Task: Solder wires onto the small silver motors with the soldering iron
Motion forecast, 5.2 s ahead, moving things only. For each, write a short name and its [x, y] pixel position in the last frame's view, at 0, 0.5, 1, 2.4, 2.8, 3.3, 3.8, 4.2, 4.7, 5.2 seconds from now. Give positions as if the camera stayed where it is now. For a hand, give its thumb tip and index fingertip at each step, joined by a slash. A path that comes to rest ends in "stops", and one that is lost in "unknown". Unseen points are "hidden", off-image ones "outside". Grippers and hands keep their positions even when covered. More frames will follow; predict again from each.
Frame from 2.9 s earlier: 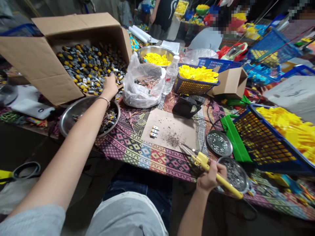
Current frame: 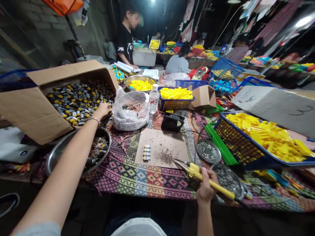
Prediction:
small silver motor with yellow cap: hidden hidden hidden [127, 163] [127, 163] [137, 152] [149, 140] stops
left hand: [118, 109]/[115, 106] [130, 148]/[132, 146] [143, 160]/[146, 155] [150, 141]/[148, 142] [131, 150]/[136, 148] [136, 151]/[139, 149] [148, 140]/[151, 139] [147, 140]/[151, 139] [160, 154]/[156, 141] [146, 169]/[153, 174]
right hand: [203, 170]/[202, 173] [206, 169]/[205, 174] [209, 172]/[208, 177] [204, 170]/[205, 177] [204, 170]/[205, 176] [206, 171]/[206, 176] [207, 170]/[208, 177] [206, 170]/[207, 176] [207, 170]/[205, 173] [215, 170]/[211, 172]

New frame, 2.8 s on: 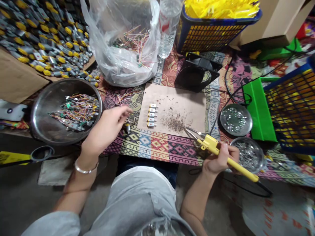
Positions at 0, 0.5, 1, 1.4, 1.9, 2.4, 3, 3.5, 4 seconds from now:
yellow soldering iron: [215, 147] [215, 147] [217, 147] [218, 146] [213, 145] [223, 145] [223, 146] [221, 145] [223, 147]
small silver motor with yellow cap: [128, 128] [138, 119] [155, 101] stops
left hand: [130, 115]/[137, 113] [137, 118]/[140, 115] [154, 102]/[158, 99] [153, 101]/[157, 100] [168, 119]/[164, 102] [150, 138]/[158, 142] [147, 143]/[151, 145] [140, 145]/[146, 148] [121, 120]/[131, 121]
right hand: [225, 145]/[222, 149] [227, 146]/[223, 149] [229, 145]/[226, 150] [228, 145]/[224, 149] [227, 143]/[220, 142] [243, 147]/[231, 144] [245, 148]/[231, 144] [238, 146]/[227, 143] [236, 148]/[230, 149]

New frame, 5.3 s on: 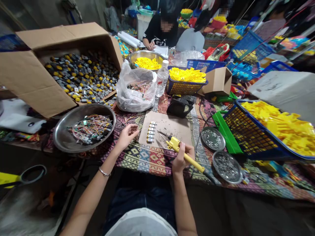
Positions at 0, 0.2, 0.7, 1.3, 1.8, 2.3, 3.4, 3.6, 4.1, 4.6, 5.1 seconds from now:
yellow soldering iron: [179, 147] [178, 148] [176, 147] [179, 146] [178, 146] [176, 147] [175, 155] [172, 154] [172, 154] [170, 153] [169, 151]
left hand: [141, 131]/[138, 128] [140, 131]/[138, 130] [139, 134]/[142, 133] [140, 138]/[142, 134] [139, 136]/[141, 133] [144, 136]/[146, 136] [146, 139]/[147, 139] stops
right hand: [184, 144]/[182, 147] [182, 144]/[180, 147] [179, 143]/[179, 145] [183, 143]/[182, 145] [181, 142]/[181, 146] [177, 145]/[179, 144] [180, 153]/[178, 156] [177, 153]/[176, 157] [176, 153]/[175, 157] [173, 152]/[174, 156] [172, 150]/[173, 154]

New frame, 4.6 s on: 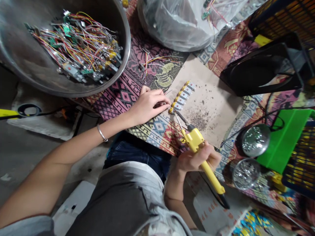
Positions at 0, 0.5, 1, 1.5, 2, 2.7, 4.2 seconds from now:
yellow soldering iron: [198, 144] [200, 144] [203, 147] [202, 147] [202, 147] [200, 152] [195, 150]
left hand: [167, 105]/[169, 106] [168, 105]/[169, 106] [168, 105]/[168, 106] [168, 105]/[174, 103] [168, 99]/[171, 94] [169, 108]/[170, 110] [168, 110]/[168, 111]
right hand: [207, 148]/[200, 149] [210, 150]/[204, 150] [215, 154]/[207, 152] [215, 154]/[207, 151] [215, 154]/[207, 150] [210, 157]/[204, 154] [204, 155]/[200, 155]

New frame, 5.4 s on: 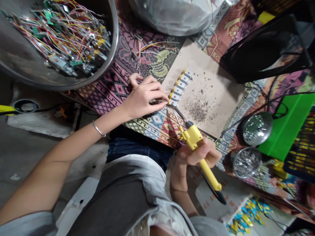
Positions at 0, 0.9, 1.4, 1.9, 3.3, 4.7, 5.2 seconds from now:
yellow soldering iron: [196, 141] [216, 146] [221, 145] [218, 139] [210, 125] [205, 122] [212, 131]
small green circuit board with colored wires: [144, 49] [151, 44] [159, 52] hidden [154, 91] stops
left hand: [165, 100]/[167, 100] [149, 56]/[154, 52] [163, 49]/[160, 51] unknown
right hand: [206, 147]/[200, 147] [229, 152]/[220, 153] [237, 151]/[226, 150] [234, 144]/[223, 143] [221, 125]/[214, 126] [210, 121]/[207, 128] [226, 134]/[218, 139]

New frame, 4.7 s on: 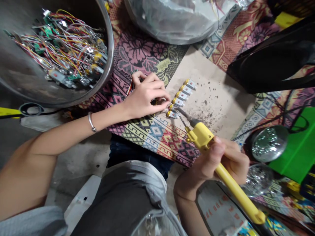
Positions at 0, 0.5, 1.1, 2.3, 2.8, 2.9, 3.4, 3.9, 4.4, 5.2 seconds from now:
yellow soldering iron: [207, 142] [215, 151] [215, 150] [216, 152] [218, 148] [217, 147] [215, 145] [215, 147] [214, 147] [209, 148]
small green circuit board with colored wires: [155, 102] [155, 102] [153, 100] [147, 101] [149, 97] [150, 98] [144, 87] [142, 90] stops
left hand: [169, 101]/[168, 103] [169, 100]/[168, 103] [167, 96]/[174, 93] [144, 97]/[148, 104] [162, 94]/[161, 95] [165, 96]/[165, 97] [168, 97]/[171, 99] [168, 104]/[172, 107] [166, 111]/[167, 113] [168, 110]/[168, 112]
right hand: [211, 142]/[208, 149] [230, 159]/[221, 160] [229, 158]/[221, 155] [236, 160]/[223, 157] [236, 153]/[225, 152] [235, 152]/[225, 150] [233, 149]/[223, 148] [233, 151]/[221, 149] [233, 153]/[221, 149] [227, 151]/[216, 152]

